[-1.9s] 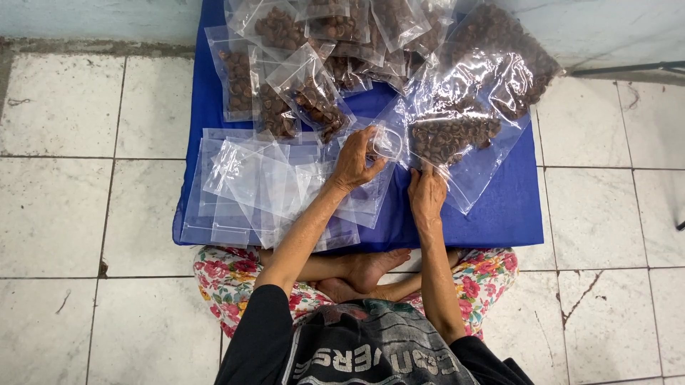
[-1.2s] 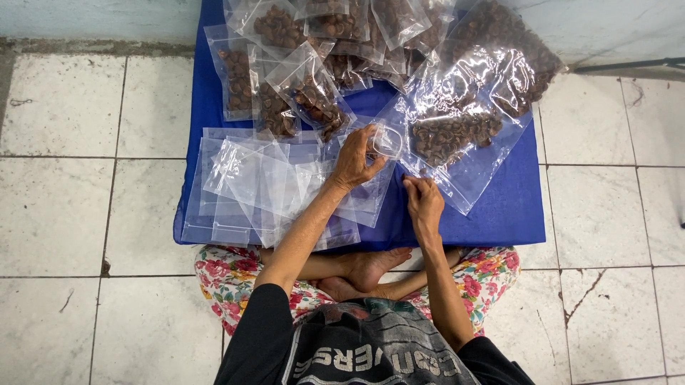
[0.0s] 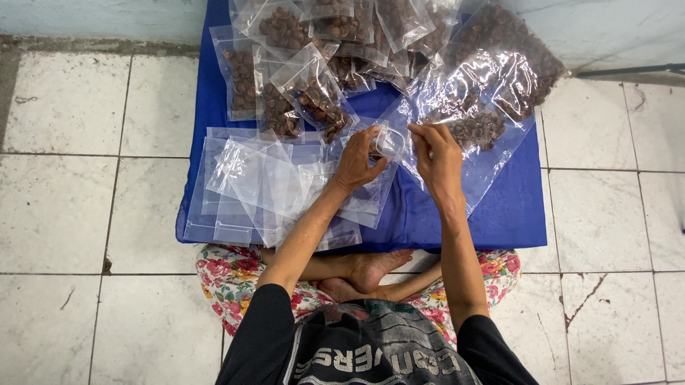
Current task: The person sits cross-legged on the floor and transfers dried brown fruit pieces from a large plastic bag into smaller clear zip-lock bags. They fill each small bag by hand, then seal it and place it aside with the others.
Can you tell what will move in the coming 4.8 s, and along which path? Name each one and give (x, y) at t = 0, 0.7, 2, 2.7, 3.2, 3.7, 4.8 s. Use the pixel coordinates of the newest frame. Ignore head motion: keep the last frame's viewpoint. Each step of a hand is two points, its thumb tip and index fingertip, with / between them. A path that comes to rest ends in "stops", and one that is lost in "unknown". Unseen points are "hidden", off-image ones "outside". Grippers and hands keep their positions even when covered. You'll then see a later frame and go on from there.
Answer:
few dried brown fruit pieces: hidden hidden (417, 166) (422, 172) (421, 190) (404, 138) hidden
right hand: (414, 135)/(407, 128) (431, 190)/(429, 171) (438, 179)/(439, 155) (421, 168)/(427, 168) (415, 189)/(418, 185) (405, 146)/(400, 126) (429, 185)/(433, 166)

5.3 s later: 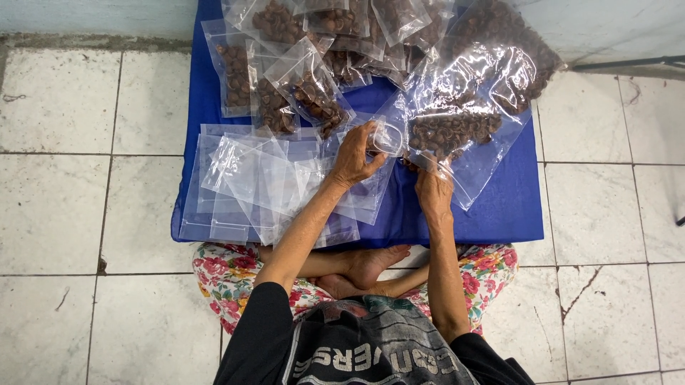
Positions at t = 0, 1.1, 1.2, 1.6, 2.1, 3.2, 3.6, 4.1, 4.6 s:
right hand: (421, 168)/(424, 151) (425, 169)/(422, 152) (420, 169)/(425, 148) (410, 171)/(423, 145) (417, 176)/(425, 154) (417, 138)/(418, 118) (411, 193)/(414, 182) (407, 174)/(404, 158) (412, 169)/(421, 151)

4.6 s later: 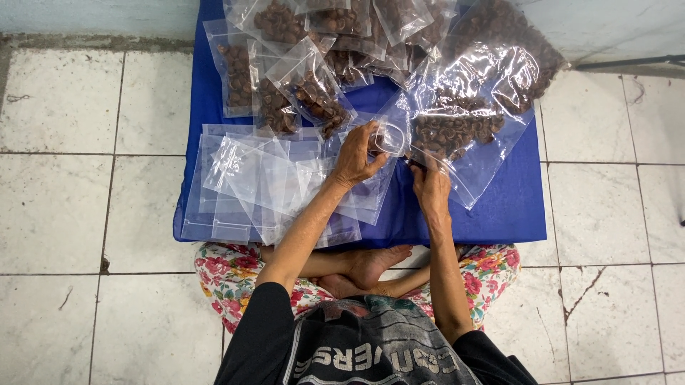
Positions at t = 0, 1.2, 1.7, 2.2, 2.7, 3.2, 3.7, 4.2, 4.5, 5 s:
few dried brown fruit pieces: (415, 165) (415, 168) (429, 153) hidden hidden hidden hidden hidden hidden hidden
right hand: (413, 168)/(422, 149) (410, 175)/(419, 164) (424, 159)/(435, 142) (402, 135)/(387, 122) (411, 187)/(413, 173) (428, 140)/(451, 125) (414, 140)/(420, 123) (427, 175)/(433, 158) (396, 170)/(410, 155) (404, 171)/(411, 165)

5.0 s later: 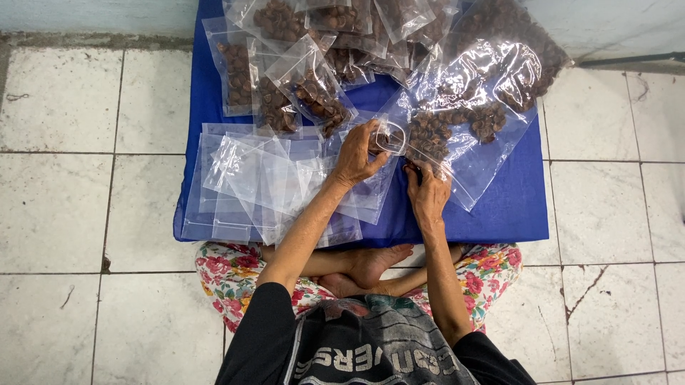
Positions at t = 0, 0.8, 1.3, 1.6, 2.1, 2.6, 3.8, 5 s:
few dried brown fruit pieces: (414, 170) (402, 138) hidden hidden hidden hidden hidden hidden
few dried brown fruit pieces: hidden hidden hidden hidden (413, 188) (413, 184) (395, 133) hidden
right hand: (404, 169)/(412, 163) (402, 143)/(400, 122) (410, 178)/(403, 171) (410, 177)/(405, 172) (423, 195)/(420, 182) (408, 194)/(406, 184) (398, 126)/(386, 119) (423, 183)/(433, 167)

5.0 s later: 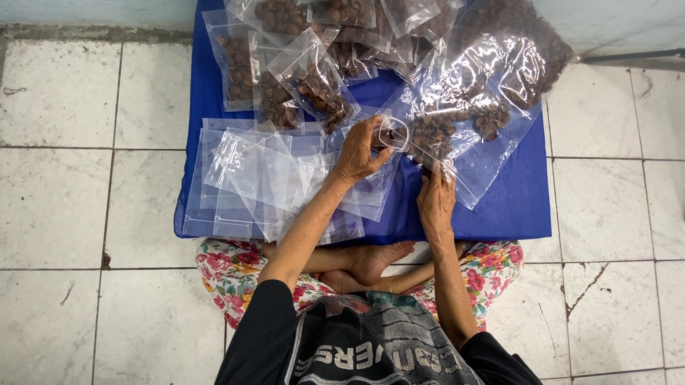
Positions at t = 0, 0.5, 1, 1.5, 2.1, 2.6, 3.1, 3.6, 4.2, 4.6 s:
right hand: (425, 178)/(435, 162) (426, 168)/(426, 153) (424, 167)/(424, 161) (417, 184)/(419, 176) (399, 118)/(394, 110) (408, 118)/(397, 105) (417, 187)/(427, 167) (418, 166)/(426, 144) (419, 164)/(424, 152) (424, 163)/(428, 155)

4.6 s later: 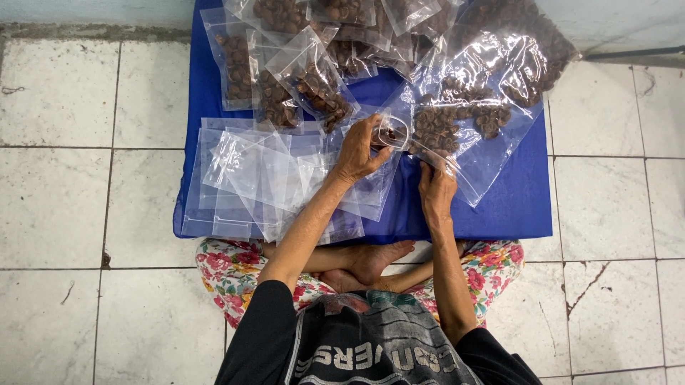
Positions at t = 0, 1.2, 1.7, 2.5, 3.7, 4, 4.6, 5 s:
right hand: (423, 161)/(427, 153) (414, 173)/(410, 165) (428, 169)/(439, 149) (418, 162)/(428, 152) (421, 165)/(418, 160) (418, 182)/(425, 165) (425, 157)/(440, 138) (432, 174)/(442, 148)

